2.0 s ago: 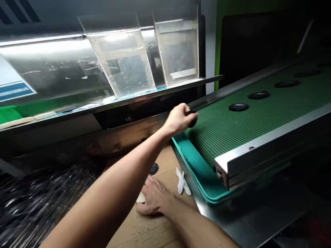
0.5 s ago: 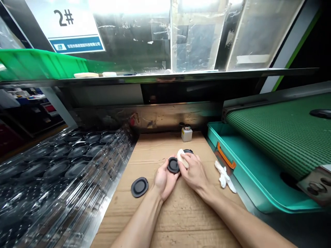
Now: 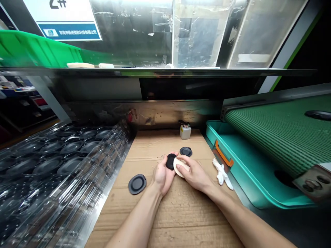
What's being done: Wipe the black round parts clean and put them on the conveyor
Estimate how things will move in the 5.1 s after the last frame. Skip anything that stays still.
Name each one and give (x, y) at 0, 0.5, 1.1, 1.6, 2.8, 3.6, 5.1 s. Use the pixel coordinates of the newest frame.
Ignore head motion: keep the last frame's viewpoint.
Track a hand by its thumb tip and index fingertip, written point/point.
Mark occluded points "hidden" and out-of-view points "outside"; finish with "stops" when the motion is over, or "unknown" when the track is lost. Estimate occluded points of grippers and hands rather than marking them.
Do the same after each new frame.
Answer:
white round wiping pad: (179, 167) (183, 164) (187, 159) (190, 155) (186, 155) (177, 166) (184, 165)
black round plastic part: (171, 162) (175, 163) (173, 163) (173, 162) (175, 165) (171, 163) (137, 184)
left hand: (168, 155)/(175, 152) (171, 156)/(178, 154) (171, 156)/(177, 155) (169, 155)/(177, 154) (184, 164)/(177, 150) (170, 156)/(177, 155) (145, 182)/(138, 175)
right hand: (181, 164)/(177, 159) (182, 162)/(178, 159) (177, 161)/(174, 153) (190, 153)/(189, 148) (188, 153)/(186, 149) (180, 163)/(177, 155) (185, 163)/(182, 158)

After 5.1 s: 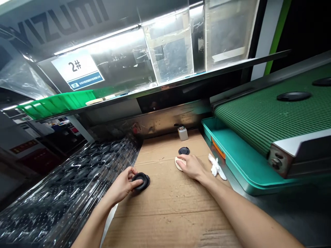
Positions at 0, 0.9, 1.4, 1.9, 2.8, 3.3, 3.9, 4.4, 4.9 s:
white round wiping pad: (179, 163) (192, 144) (172, 159) (173, 156) (168, 162) (175, 155) (166, 169) (167, 168) (177, 154)
black round plastic part: (184, 151) (180, 148) (161, 156) (169, 161) (169, 168) (171, 167) (167, 165) (166, 167) hidden
left hand: (144, 179)/(140, 174) (186, 147)/(182, 147) (162, 157)/(169, 157) (167, 163)/(163, 170) (163, 157)/(171, 154) (162, 157)/(170, 154) (162, 157)/(167, 154) (160, 156)/(163, 152) (166, 156)/(165, 152)
right hand: (179, 161)/(177, 157) (194, 141)/(194, 139) (173, 159)/(173, 152) (174, 155)/(174, 151) (171, 161)/(172, 153) (175, 153)/(176, 147) (166, 167)/(167, 158) (168, 165)/(169, 156) (177, 154)/(179, 148)

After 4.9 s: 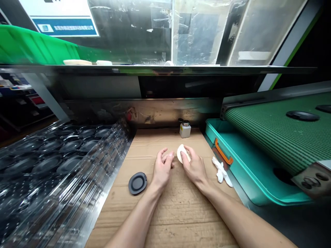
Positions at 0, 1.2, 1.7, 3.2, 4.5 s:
white round wiping pad: (182, 153) (175, 167) (175, 169) (184, 150) (187, 156)
black round plastic part: hidden (167, 162) (171, 162) (175, 164) (170, 171)
left hand: (173, 154)/(168, 148) (161, 153)/(172, 152) (166, 154)/(178, 155) (170, 156)/(177, 155) (170, 169)/(172, 165)
right hand: (184, 153)/(184, 146) (175, 162)/(173, 160) (179, 163)/(174, 162) (187, 151)/(185, 146) (190, 153)/(188, 151)

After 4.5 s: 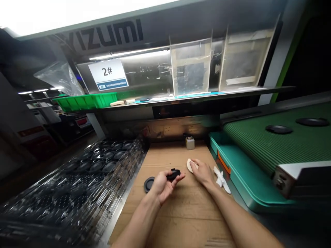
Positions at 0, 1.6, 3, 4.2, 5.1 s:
white round wiping pad: (190, 165) (192, 167) hidden (178, 166) (186, 161)
black round plastic part: (173, 175) (156, 184) hidden (143, 182) (143, 182)
black round plastic part: (279, 129) (279, 129) (244, 129) hidden (178, 165)
left hand: (173, 173)/(175, 171) (160, 191)/(159, 172) (254, 132)/(245, 122) (176, 161)/(182, 159) (173, 161)/(177, 160)

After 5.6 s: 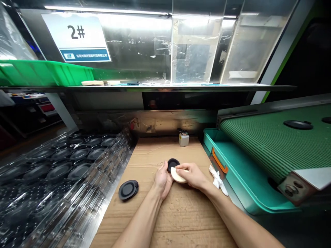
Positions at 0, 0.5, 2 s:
white round wiping pad: (178, 175) (174, 173) (184, 164)
black round plastic part: (173, 165) (173, 164) (165, 167)
left hand: (169, 161)/(174, 160) (169, 161)/(174, 161) (158, 162)/(166, 161)
right hand: (177, 168)/(174, 166) (179, 165)/(174, 163) (186, 161)/(185, 158)

